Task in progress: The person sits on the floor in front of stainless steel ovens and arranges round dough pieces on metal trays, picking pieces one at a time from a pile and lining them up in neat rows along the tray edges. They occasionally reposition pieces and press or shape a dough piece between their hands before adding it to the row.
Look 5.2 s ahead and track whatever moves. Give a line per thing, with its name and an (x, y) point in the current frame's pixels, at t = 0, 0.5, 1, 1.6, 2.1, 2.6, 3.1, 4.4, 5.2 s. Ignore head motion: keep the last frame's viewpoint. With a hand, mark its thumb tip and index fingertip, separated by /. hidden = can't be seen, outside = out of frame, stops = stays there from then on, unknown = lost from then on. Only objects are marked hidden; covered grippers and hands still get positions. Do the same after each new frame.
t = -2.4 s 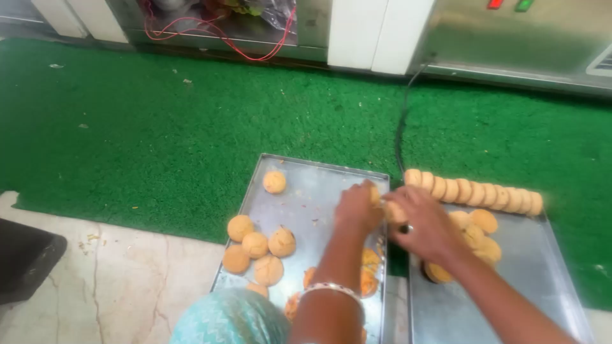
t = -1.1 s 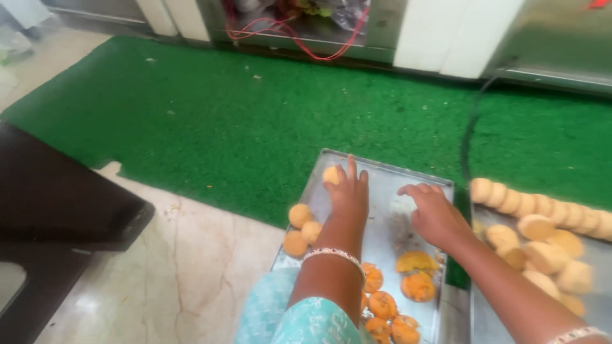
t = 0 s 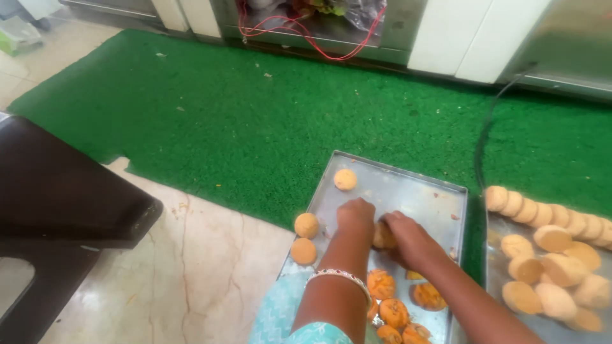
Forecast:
pale round cookie: (306, 226) (306, 226) (306, 226) (306, 226) (306, 226) (316, 230) hidden (438, 195) (593, 266)
pale round cookie: (382, 235) (516, 237) (599, 274) (595, 266) hidden hidden hidden hidden hidden
cracked pale cookie: (343, 270) (343, 270) (343, 270) (343, 270) hidden hidden hidden (465, 236) outside
left hand: (364, 225)/(365, 218) (501, 253)/(489, 226) (546, 287)/(553, 256) (536, 287)/(535, 235) (362, 216)/(351, 193) (335, 228)/(313, 202) (341, 215)/(328, 209) (445, 208)/(431, 175) (577, 281)/(587, 249)
right hand: (390, 255)/(381, 222) (513, 255)/(505, 219) (593, 287)/(595, 258) (602, 278)/(602, 252) (446, 246)/(433, 229) (362, 264)/(362, 221) (347, 276)/(344, 232) (450, 248)/(460, 224) (607, 268)/outside

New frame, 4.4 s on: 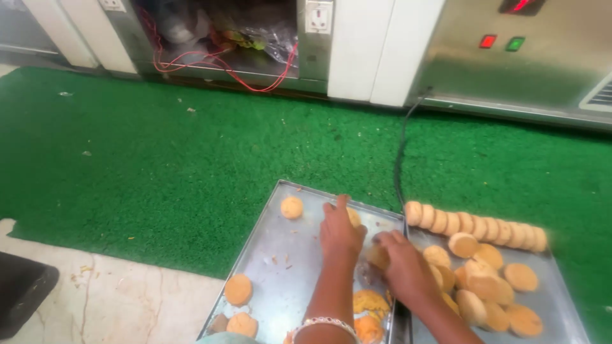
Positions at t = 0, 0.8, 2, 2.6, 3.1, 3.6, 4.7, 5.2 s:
pale round cookie: (352, 218) (484, 266) hidden hidden hidden hidden hidden hidden
golden round cookie: (238, 290) (238, 290) (239, 273) hidden hidden hidden hidden hidden
cracked pale cookie: (378, 256) (508, 264) hidden hidden hidden hidden hidden hidden
pale round cookie: (242, 326) (242, 326) hidden (342, 259) hidden hidden hidden hidden
bunch of orange cookies: (366, 323) (366, 323) (366, 323) (366, 323) (366, 323) (366, 323) (371, 321) (382, 328)
left hand: (362, 229)/(346, 198) (478, 281)/(482, 250) (256, 266)/(254, 259) (329, 249)/(316, 234) (380, 232)/(366, 217) (446, 238)/(429, 220) (350, 335)/(326, 280) outside/(355, 288)
right hand: (368, 270)/(374, 244) (499, 264)/(508, 253) (254, 312)/(252, 303) (346, 270)/(341, 243) (425, 221)/(434, 193) unknown

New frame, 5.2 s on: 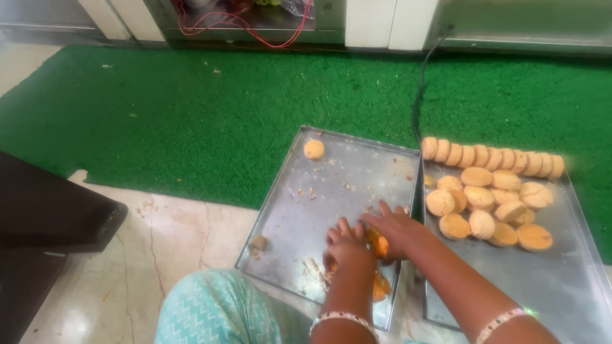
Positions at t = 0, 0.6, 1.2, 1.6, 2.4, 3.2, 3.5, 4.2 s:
bunch of orange cookies: (374, 247) (369, 242) (387, 237) (400, 234) (393, 243) (478, 258) (491, 260) (473, 258)
left hand: (367, 271)/(357, 223) (365, 268)/(354, 222) (381, 261)/(367, 219) (405, 258)/(386, 211) (392, 266)/(365, 227) (456, 276)/(450, 232) (453, 265)/(440, 218) (359, 236)/(361, 220)
right hand: (387, 266)/(360, 215) (379, 254)/(362, 219) (392, 248)/(381, 217) (397, 237)/(385, 209) (394, 253)/(380, 226) (466, 257)/(461, 242) (469, 258)/(476, 244) (394, 233)/(386, 222)

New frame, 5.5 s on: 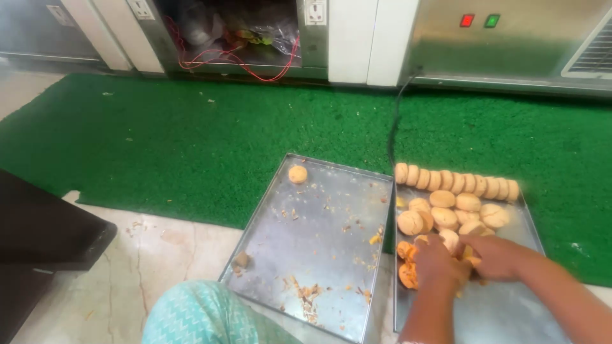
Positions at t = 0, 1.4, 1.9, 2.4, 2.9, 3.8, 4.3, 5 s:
metal baking tray with crumbs: (316, 244) (322, 214) (326, 208) (327, 213) stops
small pale round cookie: (297, 174) (297, 174) (297, 174) (299, 174) (299, 177) (300, 184) (296, 153) (300, 159)
left hand: (471, 264)/(434, 239) (256, 207)/(259, 205) (257, 209)/(256, 208) (281, 175)/(284, 162) (316, 173)/(318, 164) (300, 183)/(303, 173) (298, 154)/(300, 145) (317, 164)/(315, 152)
right hand: (468, 276)/(460, 257) (352, 231)/(366, 187) (343, 186)/(358, 169) (315, 202)/(311, 191) (337, 169)/(342, 154) (346, 181)/(354, 171) (291, 179)/(302, 162) (332, 186)/(334, 176)

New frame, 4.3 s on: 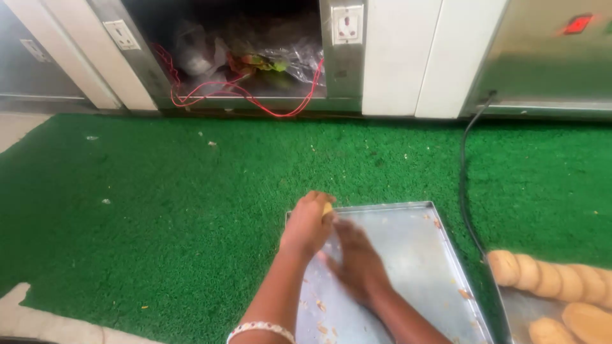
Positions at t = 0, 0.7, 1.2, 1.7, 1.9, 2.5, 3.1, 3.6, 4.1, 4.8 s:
small pale round cookie: (325, 209) (331, 218) (335, 224) stops
left hand: (330, 216)/(332, 201) (355, 225)/(351, 206) (364, 255)/(375, 236) (415, 329)/(394, 282) outside/(392, 312) outside outside outside (331, 293)/(307, 260) (353, 245)/(318, 213)
right hand: (322, 254)/(335, 225) (389, 272)/(386, 248) (385, 292)/(379, 306) (451, 311)/(431, 276) outside/(451, 340) outside outside/(428, 331) (438, 321)/(422, 306) outside (367, 243)/(380, 211)

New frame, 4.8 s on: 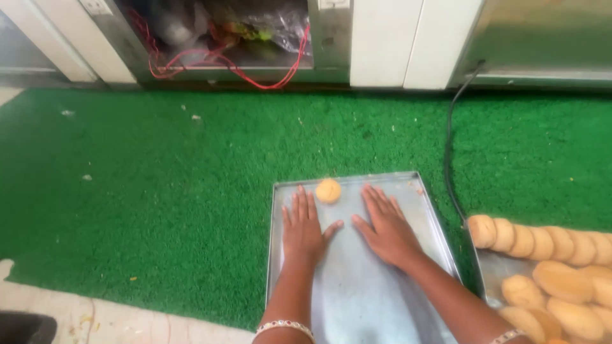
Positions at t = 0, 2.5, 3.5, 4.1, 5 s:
metal baking tray with crumbs: (363, 268) (401, 333) outside (406, 332) (406, 332)
small pale round cookie: (328, 191) (328, 191) (361, 241) (318, 234) (320, 228)
left hand: (342, 221)/(306, 191) (289, 308)/(292, 305) (296, 249)/(292, 245) (300, 245)/(297, 233) (278, 249)/(263, 237)
right hand: (355, 219)/(368, 188) outside (348, 255)/(368, 238) (308, 244)/(322, 235) (315, 245)/(338, 235)

